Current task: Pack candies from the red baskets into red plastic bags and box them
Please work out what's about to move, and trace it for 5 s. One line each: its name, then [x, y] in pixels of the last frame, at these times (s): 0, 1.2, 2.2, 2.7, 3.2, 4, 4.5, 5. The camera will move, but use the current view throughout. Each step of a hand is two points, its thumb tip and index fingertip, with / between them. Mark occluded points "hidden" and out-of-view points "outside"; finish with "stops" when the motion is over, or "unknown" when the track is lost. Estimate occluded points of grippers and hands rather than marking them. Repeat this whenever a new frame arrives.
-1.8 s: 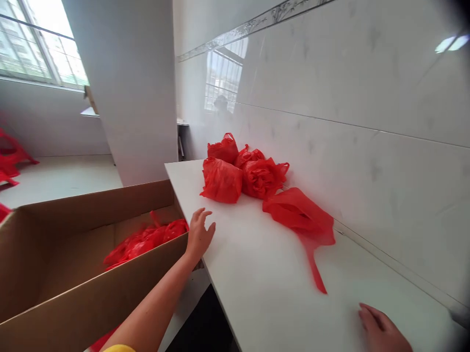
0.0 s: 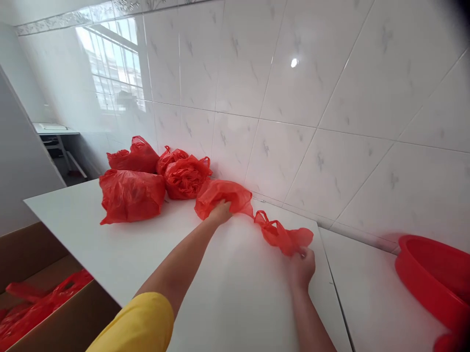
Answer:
red plastic bag: [285, 236] [274, 242] [276, 265] [268, 270] [262, 276] [263, 279] stops
right hand: [294, 253]/[296, 248] [310, 258]/[306, 256] [267, 261]/[262, 261] unknown

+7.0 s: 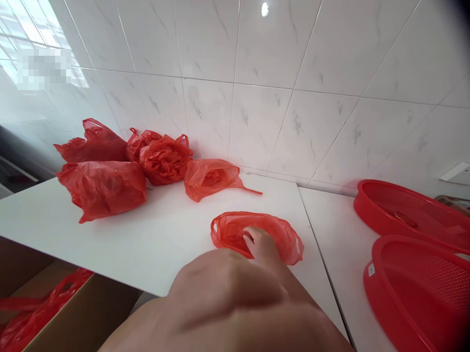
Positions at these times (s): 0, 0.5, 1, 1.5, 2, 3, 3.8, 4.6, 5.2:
red plastic bag: [257, 237] [257, 235] [259, 233] [255, 223] [256, 220] [255, 224] [254, 243] [259, 243] [261, 246]
right hand: [247, 236]/[243, 234] [246, 238]/[240, 233] [258, 228]/[254, 222] [253, 232]/[262, 216] unknown

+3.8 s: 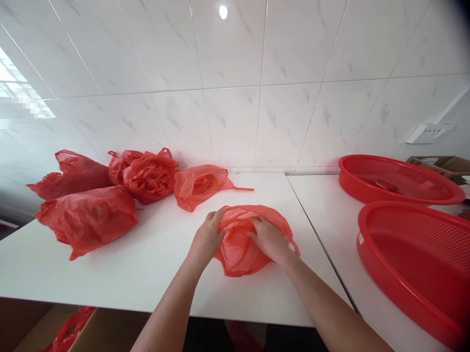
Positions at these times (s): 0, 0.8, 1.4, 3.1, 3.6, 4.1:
red plastic bag: [251, 240] [256, 239] [257, 240] [250, 211] stops
round red plastic basket: [397, 183] [397, 183] [397, 183] [397, 183] [382, 178] [371, 175]
left hand: [223, 231]/[228, 210] [223, 230]/[232, 211] [246, 237]/[258, 231] [240, 250]/[246, 237] [228, 272]/[232, 250] [229, 273]/[232, 251]
right hand: [250, 232]/[248, 222] [251, 248]/[245, 226] unknown

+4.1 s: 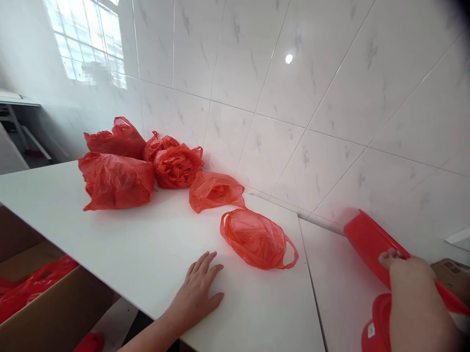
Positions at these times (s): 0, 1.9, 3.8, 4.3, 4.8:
round red plastic basket: [393, 256] [276, 244] outside stops
round red plastic basket: [378, 328] outside [436, 286] stops
red candy packet with yellow emblem: hidden [266, 263] [266, 263] [310, 285] [364, 312]
left hand: [210, 291]/[223, 269] [243, 275]/[238, 259] [231, 226]/[217, 211] [232, 229]/[221, 212] [231, 231]/[223, 214]
right hand: [419, 254]/[414, 246] outside unknown

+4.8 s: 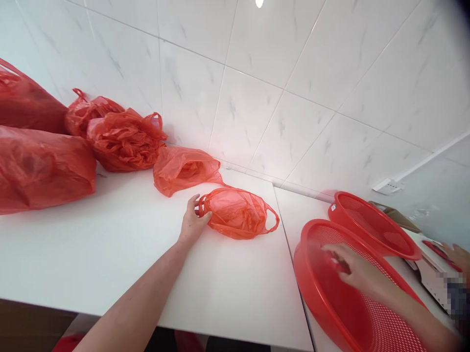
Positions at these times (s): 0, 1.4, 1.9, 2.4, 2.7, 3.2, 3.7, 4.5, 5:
red plastic bag: [235, 213] [233, 210] [232, 210] [232, 211] [236, 213] [235, 212] [237, 213] [246, 208] [251, 225]
red candy packet with yellow emblem: [334, 259] [237, 221] stops
red candy packet with white label: hidden hidden hidden hidden [310, 259] [247, 215] [247, 215] [247, 215] hidden
left hand: [211, 212]/[200, 195] [211, 210]/[200, 195] [212, 210]/[200, 195] [211, 209]/[200, 195] [209, 209]/[200, 197] [209, 209]/[201, 197] [210, 209]/[203, 199] [216, 198]/[206, 179] [223, 226]/[216, 199]

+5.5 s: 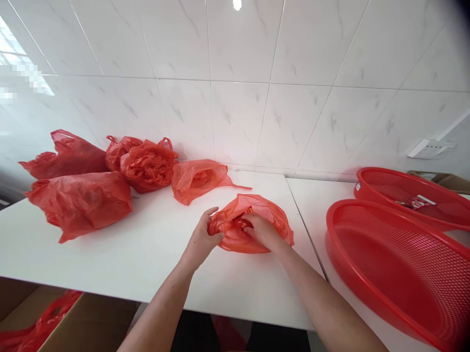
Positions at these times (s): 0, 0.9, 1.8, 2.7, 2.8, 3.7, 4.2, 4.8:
red candy packet with white label: hidden [258, 224] [255, 228] [255, 228] [255, 228] [255, 228] [251, 224] [250, 217]
left hand: [223, 232]/[218, 208] [224, 227]/[216, 205] [238, 228]/[245, 218] [236, 228]/[246, 221] [237, 224]/[247, 218] [224, 211]/[227, 202] stops
right hand: [246, 222]/[241, 223] [268, 217]/[264, 210] unknown

